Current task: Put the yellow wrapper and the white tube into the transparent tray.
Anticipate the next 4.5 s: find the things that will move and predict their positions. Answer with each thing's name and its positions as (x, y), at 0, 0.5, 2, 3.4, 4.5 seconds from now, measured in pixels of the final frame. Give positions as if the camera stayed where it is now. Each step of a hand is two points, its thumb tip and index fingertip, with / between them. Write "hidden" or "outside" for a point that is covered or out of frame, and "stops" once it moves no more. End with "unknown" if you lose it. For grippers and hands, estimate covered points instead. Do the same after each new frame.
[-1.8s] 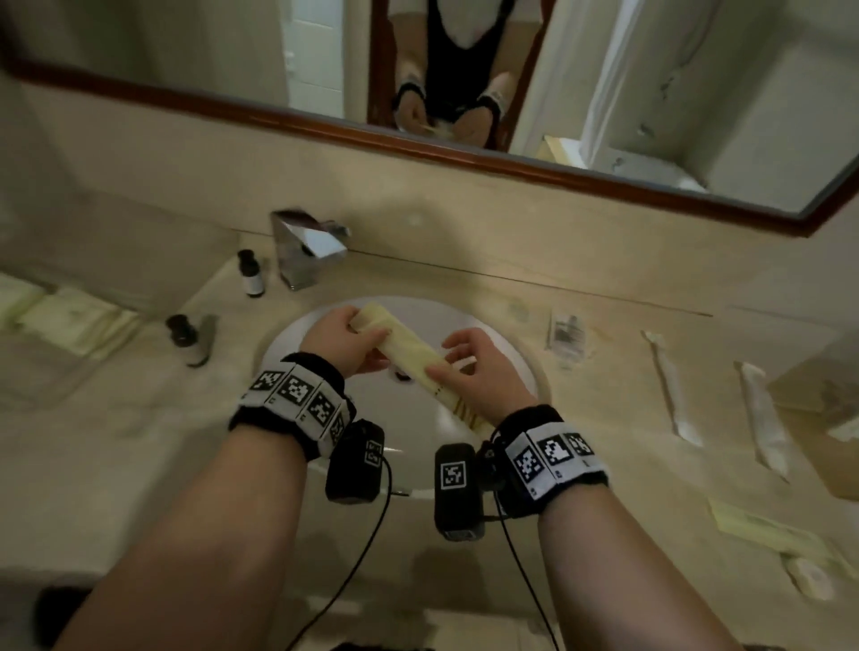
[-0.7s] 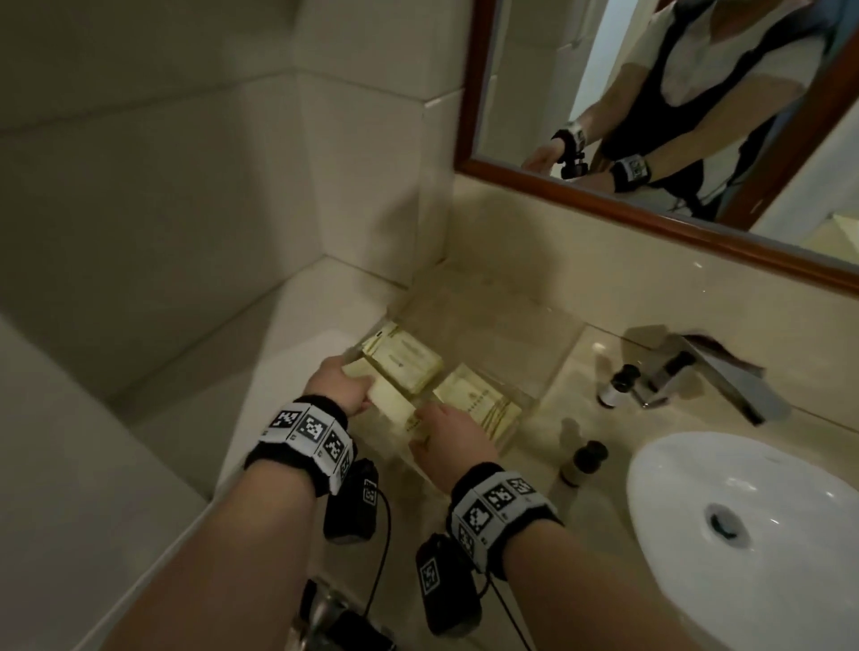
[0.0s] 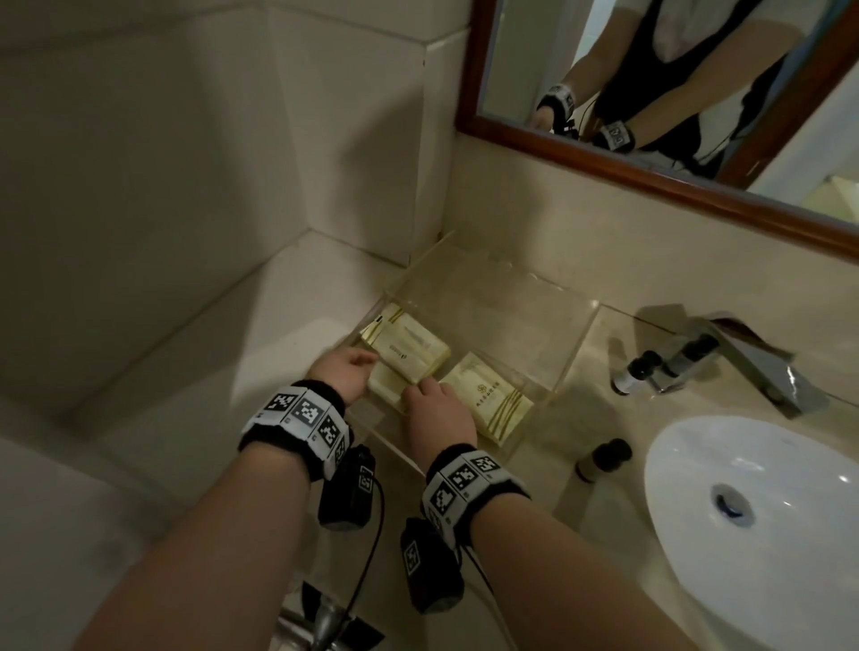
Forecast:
long yellow striped wrapper: (388, 387) (416, 413) hidden hidden hidden
flat yellow wrapper: hidden hidden hidden outside (393, 398)
left hand: (369, 368)/(379, 361) (411, 347)/(419, 343) outside outside (368, 371)/(361, 350)
right hand: (411, 413)/(404, 390) (458, 382)/(448, 372) outside outside (407, 426)/(416, 406)

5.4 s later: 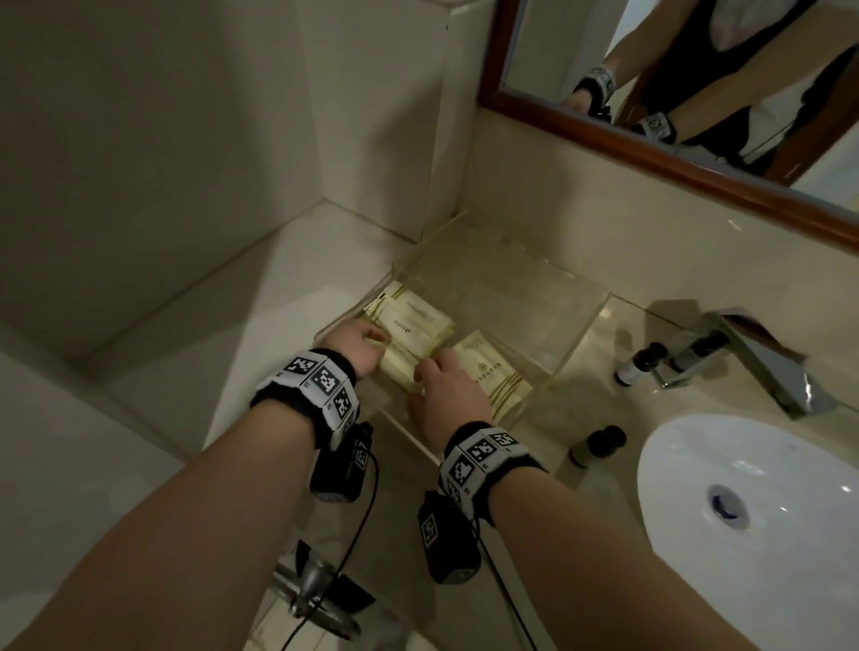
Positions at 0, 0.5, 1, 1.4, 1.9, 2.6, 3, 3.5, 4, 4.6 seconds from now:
flat yellow wrapper: (399, 365) hidden hidden hidden hidden hidden hidden (478, 411) hidden hidden
clear plastic toiletry packet: outside outside outside outside outside outside outside (797, 481) (425, 365) (387, 339)
left hand: (382, 347)/(389, 338) (514, 342)/(505, 335) outside outside outside outside outside (699, 404)/(721, 428) (391, 342)/(385, 324) (394, 348)/(379, 315)
right hand: (419, 393)/(418, 375) (548, 369)/(546, 359) outside outside outside outside outside (773, 498)/(772, 460) (445, 390)/(446, 372) (399, 369)/(395, 344)

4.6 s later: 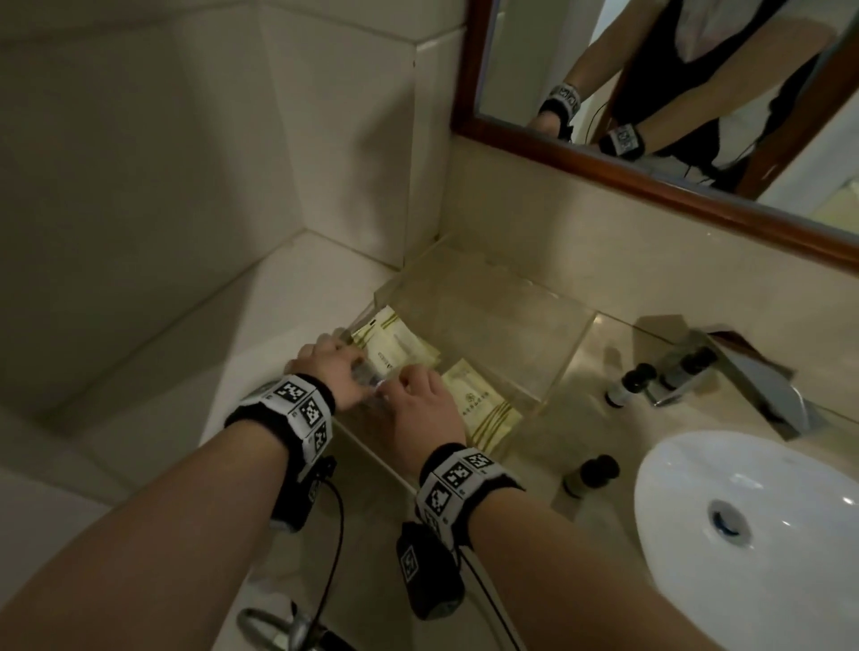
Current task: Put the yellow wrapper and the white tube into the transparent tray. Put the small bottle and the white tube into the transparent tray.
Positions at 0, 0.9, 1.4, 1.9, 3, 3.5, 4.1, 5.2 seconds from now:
clear plastic toiletry packet: (369, 380) (387, 394) (347, 383) stops
small dark bottle with white label: (591, 475) (591, 475) (591, 475) (591, 475) (451, 431) (451, 431) (454, 432) (460, 439)
left hand: (380, 383)/(364, 349) (362, 387)/(372, 355) (410, 377)/(417, 350) (561, 404)/(557, 376) (437, 408)/(432, 411) (440, 411)/(440, 400) (425, 406)/(432, 402) (493, 369)/(490, 366)
right hand: (385, 406)/(381, 379) (398, 410)/(397, 377) (468, 402)/(469, 372) (656, 449)/(645, 415) (457, 433)/(465, 425) (456, 442)/(463, 419) (461, 440)/(472, 410) (634, 380)/(636, 374)

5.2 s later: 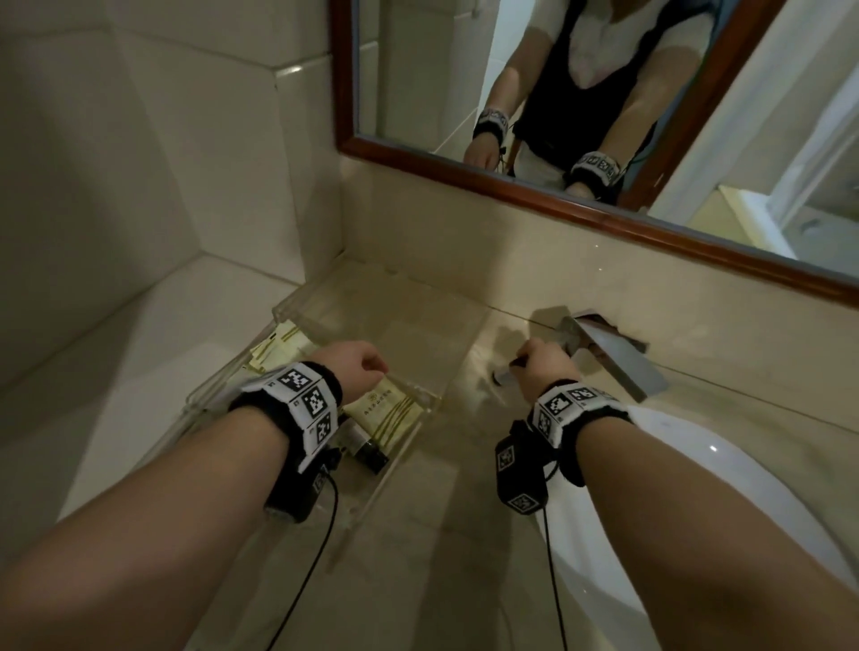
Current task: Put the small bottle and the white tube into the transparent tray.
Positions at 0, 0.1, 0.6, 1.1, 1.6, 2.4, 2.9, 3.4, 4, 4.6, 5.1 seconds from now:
small dark bottle with white label: (509, 372) (504, 358) (414, 342) (338, 422) (338, 450) (342, 448) (340, 450) (359, 462) stops
left hand: (382, 370)/(384, 367) (386, 370)/(387, 367) (394, 333)/(393, 339) (322, 401)/(316, 409) (328, 432)/(313, 446) (323, 421)/(320, 410) (328, 407)/(326, 405) (413, 392)/(409, 387) outside outside outside
right hand: (518, 366)/(522, 361) (512, 354)/(517, 352) (421, 341)/(431, 338) (326, 434)/(344, 412) (343, 466)/(338, 426) (339, 468)/(352, 416) (333, 478)/(352, 413) (430, 445)/(459, 388) outside outside outside

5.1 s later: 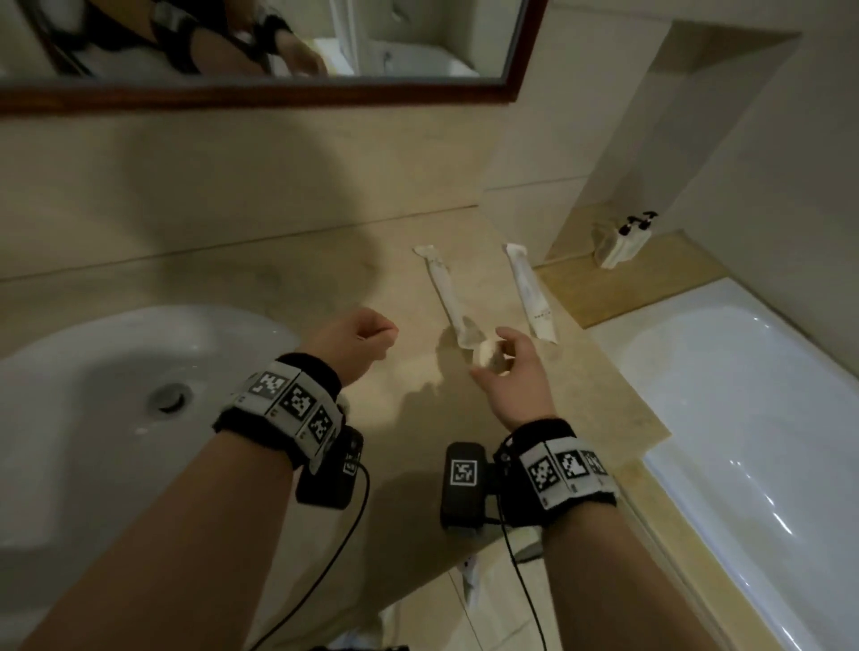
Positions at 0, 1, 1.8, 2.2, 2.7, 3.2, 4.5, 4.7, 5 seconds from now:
small round white soap: (489, 354) outside outside outside outside outside stops
left hand: (395, 332)/(398, 341) outside outside outside outside outside (160, 325)/(181, 325) (264, 301)/(273, 304) (306, 295)/(309, 300)
right hand: (478, 366)/(497, 333) outside outside outside outside outside (323, 348)/(333, 298) (437, 336)/(458, 306) (442, 342)/(461, 320)

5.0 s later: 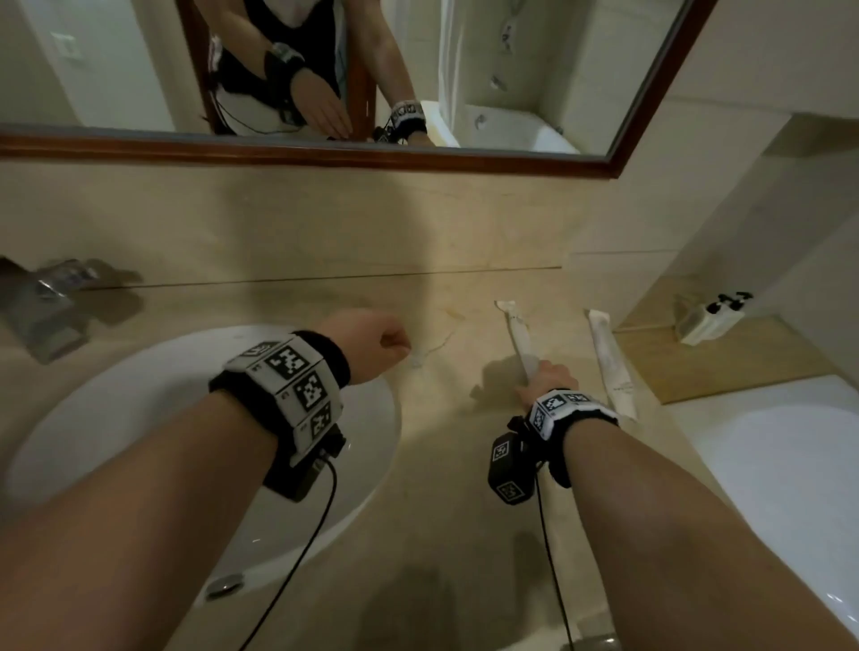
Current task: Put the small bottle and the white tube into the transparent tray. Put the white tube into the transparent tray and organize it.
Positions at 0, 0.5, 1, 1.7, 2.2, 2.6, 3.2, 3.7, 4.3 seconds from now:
long white tube packet: (522, 346) (501, 332) (417, 341) (60, 405) outside outside outside outside outside
left hand: (409, 340)/(407, 344) (420, 338)/(418, 320) (370, 324)/(367, 318) outside/(22, 381) outside outside outside outside outside
right hand: (515, 399)/(537, 380) (524, 364)/(530, 359) (463, 351)/(455, 347) (168, 407)/(190, 385) outside outside outside outside outside

